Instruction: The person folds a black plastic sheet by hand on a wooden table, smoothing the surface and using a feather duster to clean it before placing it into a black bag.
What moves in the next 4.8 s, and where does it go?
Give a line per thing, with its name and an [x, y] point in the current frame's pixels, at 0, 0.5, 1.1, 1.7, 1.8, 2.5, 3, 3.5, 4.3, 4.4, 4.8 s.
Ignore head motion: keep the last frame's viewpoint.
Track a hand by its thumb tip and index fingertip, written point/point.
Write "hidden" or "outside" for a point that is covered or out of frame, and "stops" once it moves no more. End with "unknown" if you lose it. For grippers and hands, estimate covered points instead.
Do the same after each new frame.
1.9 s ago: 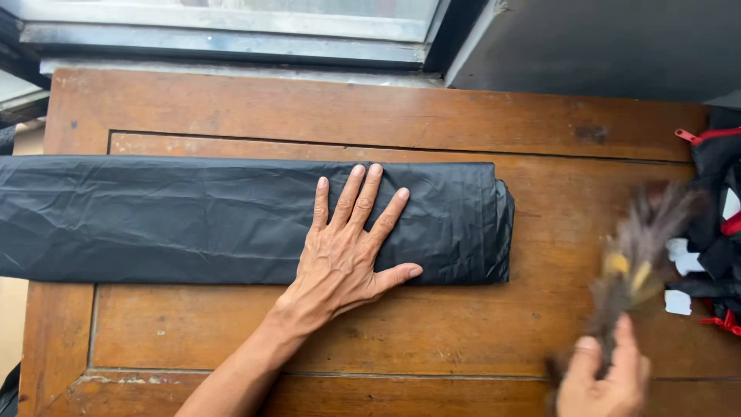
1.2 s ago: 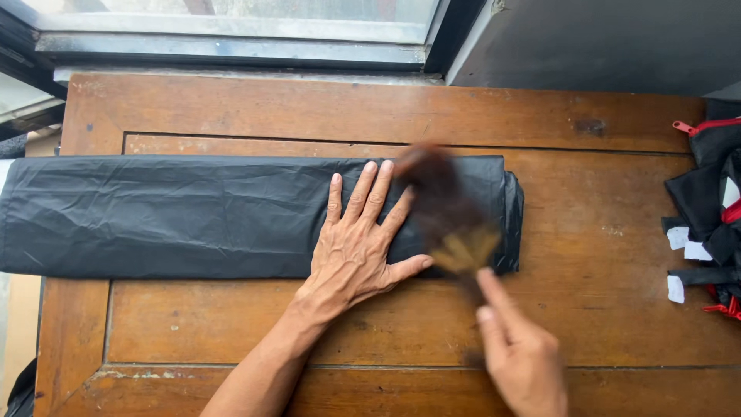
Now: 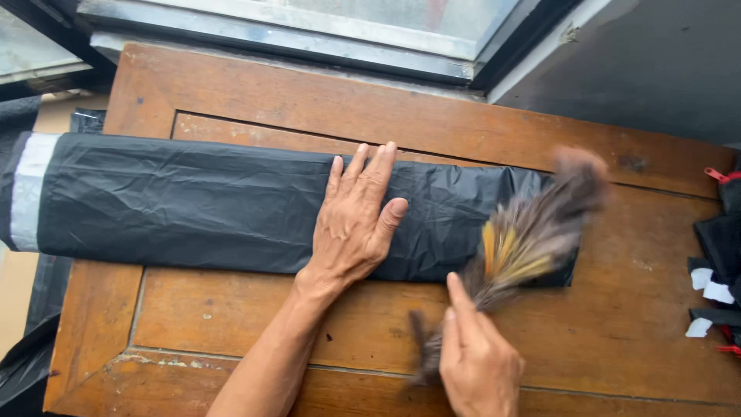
folded black plastic sheet with silver stripe: [292, 212] [292, 212] [292, 212] [331, 214] [364, 216] [376, 216] [379, 216] [379, 216] [386, 219] [404, 220] [404, 227]
brown and yellow feather duster: [507, 261] [408, 251] [437, 234] [493, 235] [555, 236] [451, 227] [478, 217] [483, 220] [298, 219] [319, 222] [165, 192]
left hand: [403, 206]/[390, 150] [402, 208]/[383, 149] [409, 213]/[390, 153] [357, 191]/[360, 132] [312, 169]/[306, 114] [341, 173]/[335, 125] [371, 186]/[361, 136] [366, 184]/[354, 131] [354, 272]/[358, 224] [367, 282]/[373, 233] [223, 232]/[227, 187]
right hand: [450, 315]/[454, 274] [403, 331]/[404, 282] [449, 305]/[452, 264] [497, 299]/[507, 260] [535, 294]/[556, 255] [438, 296]/[451, 252] [462, 285]/[478, 241] [477, 285]/[491, 244] [385, 199]/[386, 172] [401, 199]/[405, 173] [405, 193]/[414, 174]

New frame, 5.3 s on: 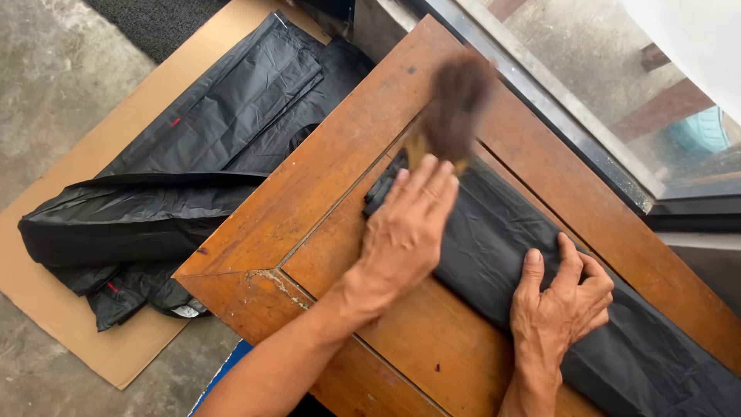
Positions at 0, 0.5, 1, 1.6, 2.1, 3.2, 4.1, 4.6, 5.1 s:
folded black plastic sheet with silver stripe: [573, 308] [574, 308] [627, 333] [631, 335] [625, 338] [624, 328] [624, 298] [598, 300] [542, 366]
brown and yellow feather duster: [431, 164] [435, 162] [507, 237] [655, 347] [571, 315] outside stops
left hand: [426, 211]/[453, 174] [447, 217]/[459, 172] [550, 205]/[557, 171] [541, 243]/[558, 204] [607, 309]/[631, 259] [673, 405]/[714, 359] [531, 194]/[550, 153] [499, 275]/[558, 213] [441, 273]/[458, 259]
right hand: [531, 254]/[564, 238] [530, 255]/[563, 238] [437, 295]/[483, 282] [607, 397]/[631, 364] [525, 371]/[563, 336] outside [686, 374]/[727, 359] [662, 389]/[703, 375] outside/[654, 393]

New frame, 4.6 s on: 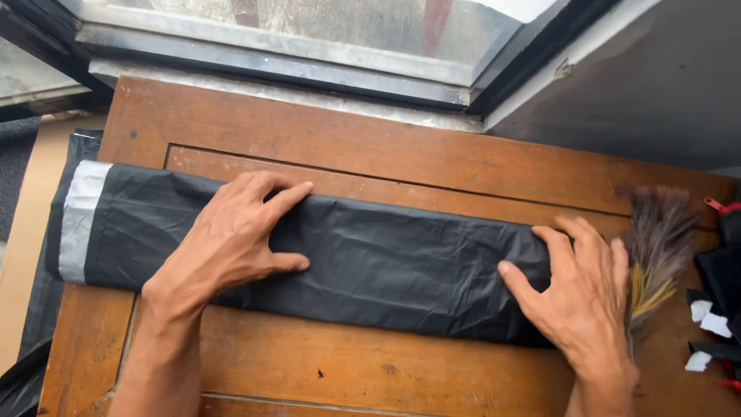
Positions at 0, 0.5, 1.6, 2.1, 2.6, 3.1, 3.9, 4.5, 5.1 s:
folded black plastic sheet with silver stripe: [330, 257] [326, 334] [294, 269] [330, 268] stops
brown and yellow feather duster: [644, 295] [644, 295] [644, 295] [641, 299] [590, 271] [611, 280] [490, 277] [586, 280] [587, 272]
left hand: [302, 267]/[308, 185] [257, 297]/[266, 274] [451, 326]/[452, 276] [519, 326]/[521, 236] [515, 324]/[517, 234] [546, 327]/[536, 224] [466, 269]/[456, 191] [487, 271]/[476, 202] [500, 243]/[490, 183]
right hand: [507, 270]/[536, 233] [488, 326]/[504, 277] [483, 329]/[471, 306] [603, 368]/[638, 340] [586, 353]/[595, 315] [587, 368]/[606, 331] [493, 363]/[497, 322] [565, 341]/[583, 315] [561, 331]/[582, 307]

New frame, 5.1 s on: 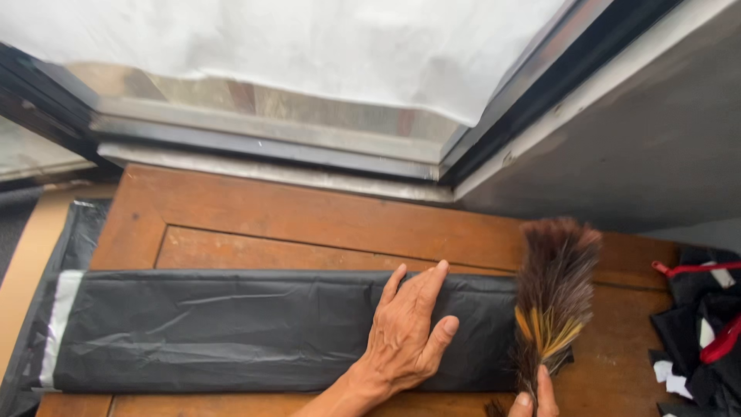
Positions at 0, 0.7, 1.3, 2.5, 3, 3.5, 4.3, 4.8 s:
folded black plastic sheet with silver stripe: [307, 331] [307, 331] [317, 355] [362, 350] stops
brown and yellow feather duster: [546, 336] [539, 331] outside [304, 365] [290, 371] [247, 370] [168, 369] [405, 336]
left hand: [451, 321]/[442, 266] [472, 351]/[461, 291] [308, 351]/[311, 303] [293, 322]/[304, 285] [333, 347]/[323, 308] [331, 395]/[330, 375] [88, 309]/[107, 276] [315, 303]/[283, 258]
right hand: [527, 396]/[545, 370] [526, 393]/[547, 371] outside outside/[350, 397] outside/[335, 415] unknown

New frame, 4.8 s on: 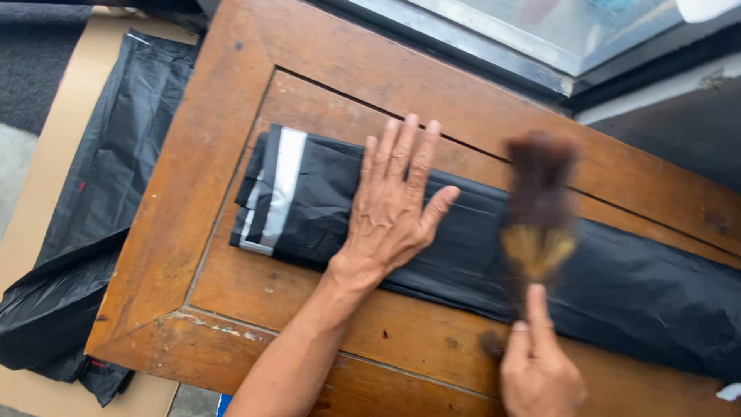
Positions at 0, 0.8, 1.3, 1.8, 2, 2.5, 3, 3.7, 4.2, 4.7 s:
folded black plastic sheet with silver stripe: [492, 253] [468, 231] [479, 233] [479, 233] [479, 233] [479, 233] [479, 233] [464, 228] [411, 305] [401, 239]
brown and yellow feather duster: [536, 250] [619, 273] [516, 252] [512, 262] [667, 283] [621, 267] [711, 328] [729, 337] stops
left hand: [455, 191]/[432, 129] [477, 226]/[480, 166] [505, 264]/[515, 203] [509, 277]/[515, 204] [505, 275]/[515, 205] [506, 275]/[513, 205] [497, 318]/[525, 233] [505, 273]/[516, 272] [435, 285]/[448, 282] [514, 243]/[485, 202]
right hand: [521, 324]/[540, 288] [576, 338]/[598, 304] [513, 334]/[526, 293] [510, 341]/[525, 301] [606, 342]/[633, 310] [579, 335]/[598, 299] [649, 367]/[679, 345] [612, 302]/[581, 260] [606, 343]/[629, 320] [600, 321]/[614, 314]

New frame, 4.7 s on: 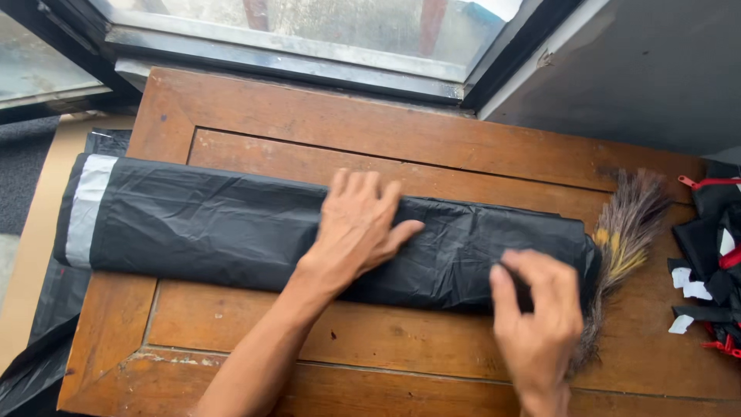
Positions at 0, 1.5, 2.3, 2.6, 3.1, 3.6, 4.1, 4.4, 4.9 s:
folded black plastic sheet with silver stripe: [324, 240] [457, 245] [300, 220] [297, 220] [330, 234] [355, 247] [358, 242] [353, 239] [347, 240]
brown and yellow feather duster: [616, 257] [616, 257] [616, 257] [616, 257] [616, 257] [616, 257] [616, 257] [616, 257] [597, 269]
left hand: [421, 223]/[389, 193] [461, 264]/[454, 203] [426, 336]/[416, 289] [398, 362]/[379, 310] [364, 216]/[355, 183] [377, 245]/[378, 192] [434, 223]/[415, 175] [383, 198]/[373, 170] [360, 193]/[364, 186]
right hand: [494, 268]/[502, 259] [610, 274]/[625, 251] [342, 272]/[348, 216] [369, 271]/[362, 233] [438, 230]/[462, 192] [447, 236]/[473, 194] [432, 224]/[445, 184] [462, 221]/[473, 187] [567, 327]/[603, 296]

